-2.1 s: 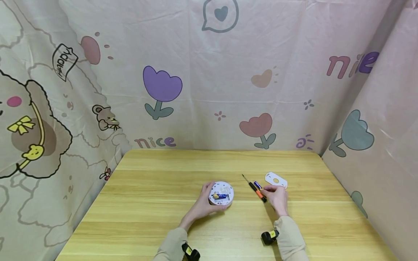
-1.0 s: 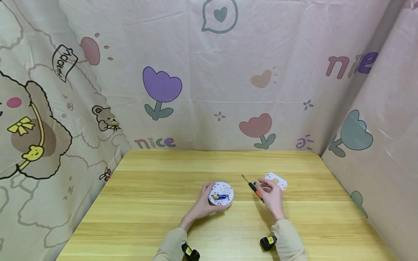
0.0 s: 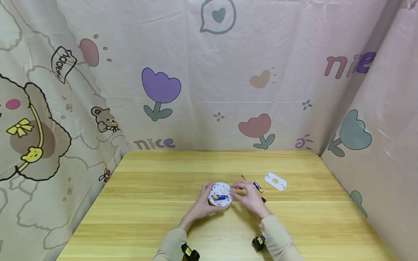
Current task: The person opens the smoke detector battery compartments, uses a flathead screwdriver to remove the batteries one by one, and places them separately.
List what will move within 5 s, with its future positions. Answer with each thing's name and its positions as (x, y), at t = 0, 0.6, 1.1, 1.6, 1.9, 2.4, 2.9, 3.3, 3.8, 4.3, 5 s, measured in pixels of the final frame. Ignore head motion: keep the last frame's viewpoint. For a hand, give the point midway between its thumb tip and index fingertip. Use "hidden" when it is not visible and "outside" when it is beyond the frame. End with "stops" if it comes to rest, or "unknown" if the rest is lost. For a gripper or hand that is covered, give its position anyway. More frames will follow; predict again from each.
blue and yellow battery: (220, 197) (220, 197) (219, 197) (219, 197) (219, 197) (219, 197) (219, 197) (219, 197) (220, 193) (221, 188) (227, 184)
right hand: (227, 193) (219, 197) (217, 199) (216, 201) (216, 201) (216, 202) (216, 202) (216, 201) (217, 197) (219, 192) (226, 186)

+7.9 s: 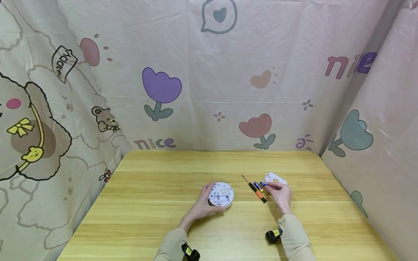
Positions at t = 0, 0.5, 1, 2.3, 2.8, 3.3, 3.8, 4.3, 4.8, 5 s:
right hand: (264, 187) (263, 189) (263, 191) (256, 182) (237, 186) (228, 188) (226, 190) (226, 191) (226, 194) (227, 195)

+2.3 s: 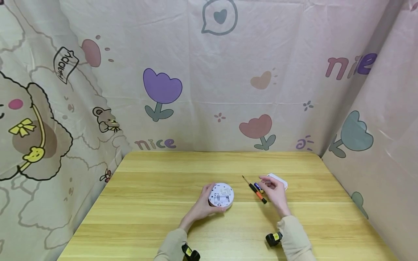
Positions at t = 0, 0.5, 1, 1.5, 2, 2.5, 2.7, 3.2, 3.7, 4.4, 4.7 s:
right hand: (256, 182) (237, 186) (228, 189) (226, 190) (226, 192) (227, 195) (227, 195) (226, 195) (227, 197) (224, 198) (223, 199)

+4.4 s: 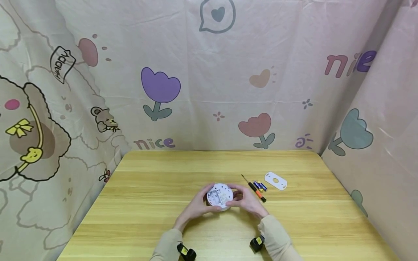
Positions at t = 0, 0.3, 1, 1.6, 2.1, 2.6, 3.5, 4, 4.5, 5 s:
right hand: (223, 197) (222, 198) (221, 198) (225, 194) (260, 174) (277, 174) (276, 180) (277, 182) (274, 183) (274, 184)

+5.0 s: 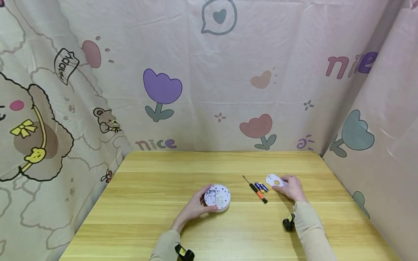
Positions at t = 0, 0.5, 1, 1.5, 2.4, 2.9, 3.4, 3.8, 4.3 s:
white oblong mounting plate: (276, 182) (276, 182) (276, 181) (276, 180) (271, 175) (259, 177) (248, 181) (234, 186) (225, 193)
right hand: (275, 185) (275, 185) (275, 184) (275, 183) (270, 177) (256, 180) (245, 184) (231, 190) (222, 197)

